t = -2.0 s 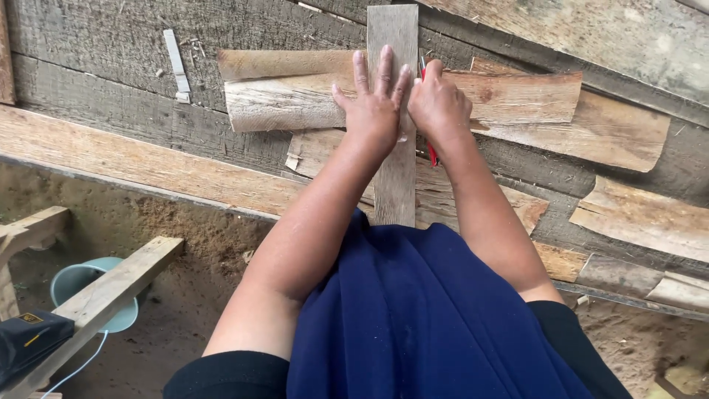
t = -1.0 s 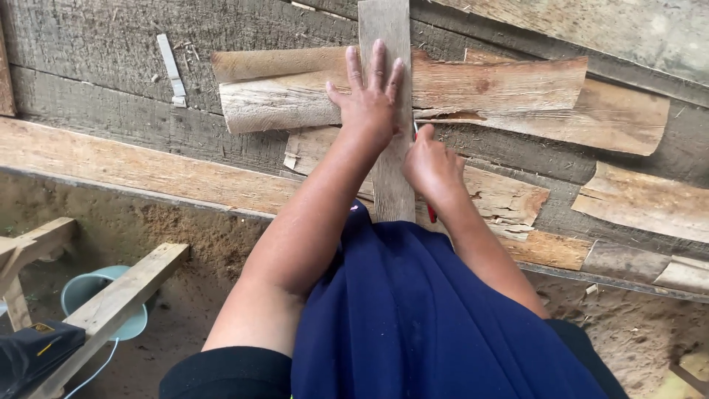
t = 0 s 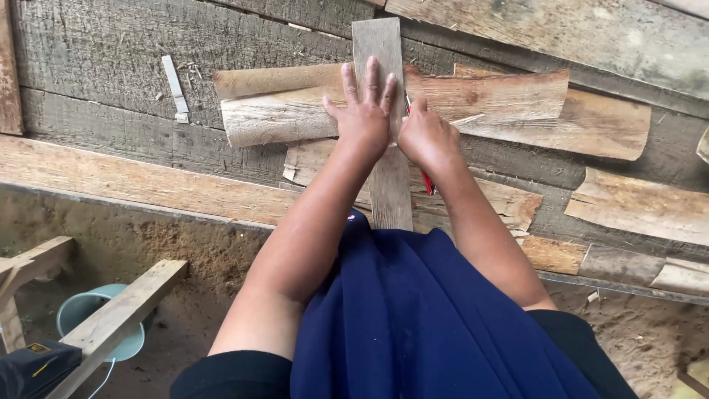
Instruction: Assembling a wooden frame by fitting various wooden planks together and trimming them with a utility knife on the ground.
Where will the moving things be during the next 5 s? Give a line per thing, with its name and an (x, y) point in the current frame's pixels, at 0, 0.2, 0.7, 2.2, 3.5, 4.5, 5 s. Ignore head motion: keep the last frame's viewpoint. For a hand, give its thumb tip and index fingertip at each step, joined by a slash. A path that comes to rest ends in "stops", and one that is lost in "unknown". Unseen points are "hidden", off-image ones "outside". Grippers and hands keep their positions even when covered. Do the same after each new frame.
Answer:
red utility knife: (419, 146) (418, 170) (430, 155) (425, 189) (452, 224) stops
grey straightedge plank: (383, 127) (383, 127) (383, 127) (383, 127) (291, 103) (289, 114) (289, 114)
reddish-brown veneer piece: (487, 95) (487, 95) (487, 95) (487, 95) (494, 113) (410, 155) (411, 156)
left hand: (388, 129)/(395, 76) (393, 138)/(393, 74) (392, 138)/(391, 76) (390, 133)/(388, 68) (275, 108)/(258, 81) (377, 119)/(373, 123) (388, 133)/(378, 138)
right hand: (411, 117)/(418, 116) (413, 142)/(418, 141) (424, 126)/(432, 126) (412, 159)/(425, 147) (458, 128)/(472, 74) (421, 78)/(424, 74) (423, 78)/(427, 73)

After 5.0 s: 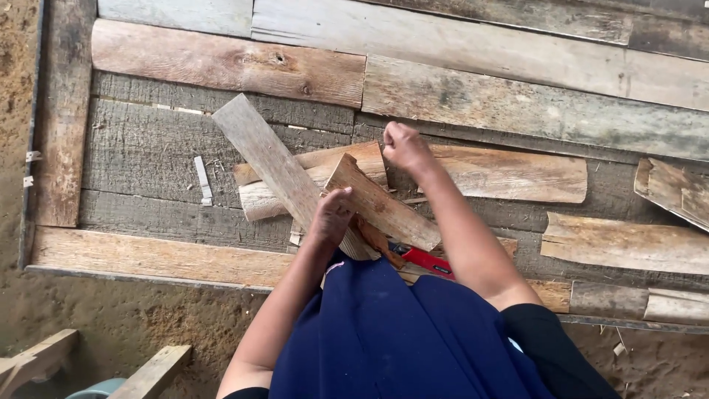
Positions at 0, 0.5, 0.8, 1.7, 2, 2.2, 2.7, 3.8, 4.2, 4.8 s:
grey straightedge plank: (294, 177) (294, 177) (294, 177) (294, 177) (281, 162) (297, 168) (287, 194) (291, 206) stops
curled split veneer sheet: (312, 181) (312, 181) (312, 181) (312, 181) (312, 181) (309, 169) (365, 124) (269, 189) (270, 186) (249, 179)
reddish-brown veneer piece: (382, 204) (391, 219) (388, 213) hidden hidden hidden hidden hidden hidden hidden
small brown bark scrap: (378, 241) (378, 241) (378, 241) (378, 241) (378, 241) (378, 241) (378, 241) (378, 241) (371, 215) hidden
small wood sliver: (414, 201) (407, 196) (435, 193) hidden hidden hidden hidden hidden hidden hidden
left hand: (364, 191)/(357, 195) (343, 191)/(342, 194) (349, 183)/(353, 183) (336, 166)/(337, 150) (282, 153)/(243, 146) (287, 157)/(246, 148) (274, 176)/(238, 168) (257, 203)/(252, 204) (257, 201)/(251, 199) (239, 192)/(235, 189)
right hand: (389, 151)/(392, 148) (409, 197)/(414, 194) (428, 192)/(428, 190) (430, 14)/outside (394, 150)/(395, 141) (377, 169)/(386, 155) (441, 137)/(453, 134) (390, 181)/(383, 175) (372, 223)/(383, 207) (463, 59)/(445, 61)

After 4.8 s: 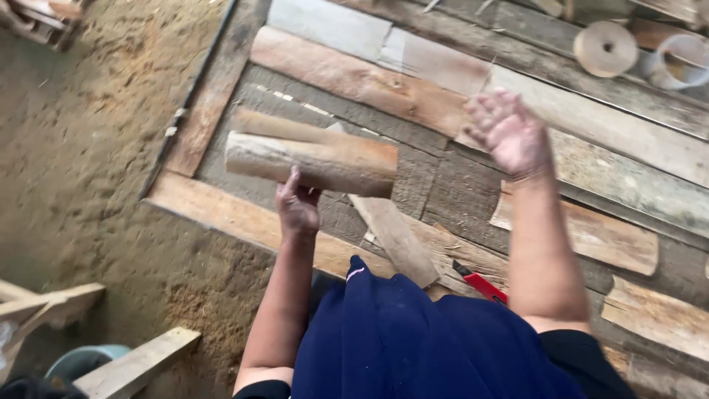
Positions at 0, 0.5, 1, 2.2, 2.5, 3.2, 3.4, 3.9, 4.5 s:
grey straightedge plank: (382, 219) (385, 217) (360, 237) stops
curled split veneer sheet: (312, 154) (393, 137) (361, 129) (323, 137) (317, 132) (305, 127) (319, 138) (323, 153) (330, 136)
left hand: (294, 167)/(289, 166) (372, 198)/(383, 180) (358, 190)/(361, 187) (345, 149)/(335, 124) (337, 144)/(328, 118) (303, 145)/(269, 142) (316, 147)/(290, 135) (318, 158)/(289, 140) (321, 144)/(310, 131)
right hand: (518, 91)/(502, 91) (457, 165)/(466, 156) (422, 162)/(433, 152) (391, 170)/(403, 154) (385, 165)/(401, 144) (371, 188)/(378, 174) (389, 184)/(394, 178) (385, 200)/(390, 190) (412, 144)/(413, 137)

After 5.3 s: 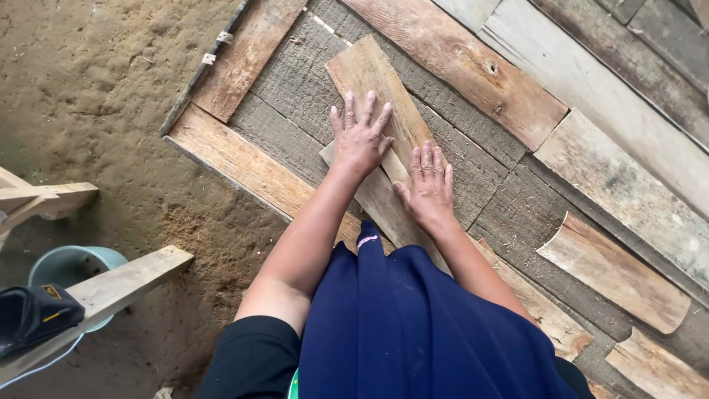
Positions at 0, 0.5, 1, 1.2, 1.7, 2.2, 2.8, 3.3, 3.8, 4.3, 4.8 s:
red utility knife: (528, 330) (528, 330) (528, 330) (528, 330) (520, 313) (485, 282) (452, 269) (456, 249) (507, 240) (448, 198) (446, 193)
grey straightedge plank: (390, 213) (390, 213) (390, 213) (390, 213) (390, 213) (378, 211) (388, 200) (401, 171) (463, 147) (385, 137) (379, 140)
curled split veneer sheet: (382, 111) (379, 109) (389, 118) (392, 117) (414, 125) (414, 117) (414, 117) (414, 117) (403, 136) (386, 145) (386, 145)
left hand: (391, 141)/(388, 107) (393, 151)/(388, 111) (396, 152)/(391, 109) (395, 150)/(389, 108) (396, 144)/(400, 108) (400, 210)/(420, 181) (392, 209)/(400, 193) (390, 145)/(403, 118) (397, 109)/(364, 54) (384, 119)/(365, 85) (387, 135)/(365, 92)
right hand: (396, 185)/(415, 149) (391, 191)/(411, 154) (444, 227)/(441, 228) (447, 253)/(448, 250) (501, 320)/(510, 310) (443, 281)/(455, 261) (427, 272)/(444, 246) (442, 244)/(451, 222) (462, 241)/(500, 217) (411, 213)/(439, 171) (407, 211)/(433, 171)

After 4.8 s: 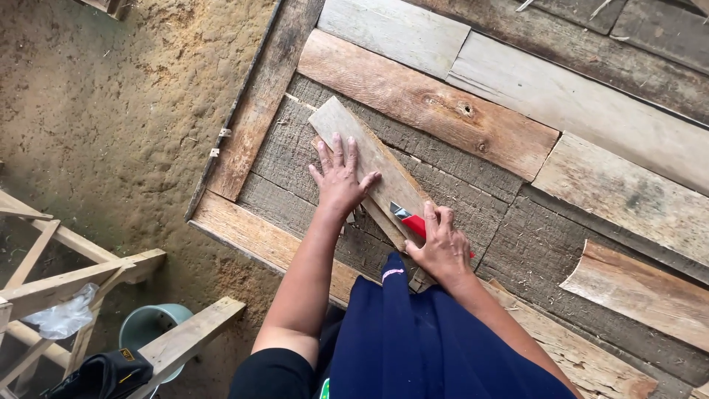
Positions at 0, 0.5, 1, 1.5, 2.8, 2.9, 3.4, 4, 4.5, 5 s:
red utility knife: (424, 229) (423, 228) (421, 227) (420, 226) (420, 221) (422, 221) (423, 221) (363, 117) (346, 107) (364, 126)
grey straightedge plank: (379, 177) (374, 175) (375, 174) (376, 172) (379, 167) (380, 169) (375, 170) (368, 163) stops
left hand: (379, 175)/(353, 141) (375, 169)/(352, 137) (370, 170)/(342, 139) (370, 169)/(343, 136) (384, 169)/(346, 128) (388, 171)/(345, 127) (389, 175)/(354, 125) (389, 175)/(356, 127) (383, 176)/(353, 125) (394, 172)/(353, 125)
right hand: (409, 244)/(428, 201) (407, 243)/(427, 204) (409, 243)/(429, 205) (408, 241)/(430, 205) (408, 234)/(436, 198) (409, 234)/(435, 198) (412, 234)/(431, 196) (376, 131)/(381, 126) (365, 122)/(370, 114) (381, 149)/(387, 138)

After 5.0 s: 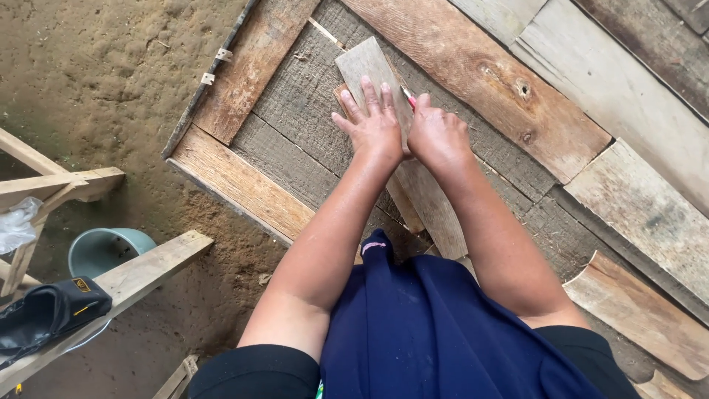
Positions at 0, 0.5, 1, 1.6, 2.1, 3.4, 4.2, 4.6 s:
red utility knife: (415, 106) (435, 147) (452, 178) (460, 197) (467, 218) (525, 362) stops
grey straightedge plank: (403, 150) (403, 150) (403, 150) (403, 150) (403, 150) (421, 180) (426, 164) (392, 183)
left hand: (421, 155)/(385, 86) (417, 150)/(382, 82) (416, 148)/(380, 79) (416, 147)/(381, 77) (416, 146)/(380, 79) (347, 107)/(347, 67) (323, 76)/(326, 56) (325, 83)/(333, 64)
right hand: (416, 128)/(425, 115) (441, 158)/(443, 158) (457, 191)/(458, 189) (463, 207)/(464, 211) (469, 228)/(474, 232) (454, 270)/(474, 248) (472, 251)/(468, 232) (447, 247)/(454, 239)

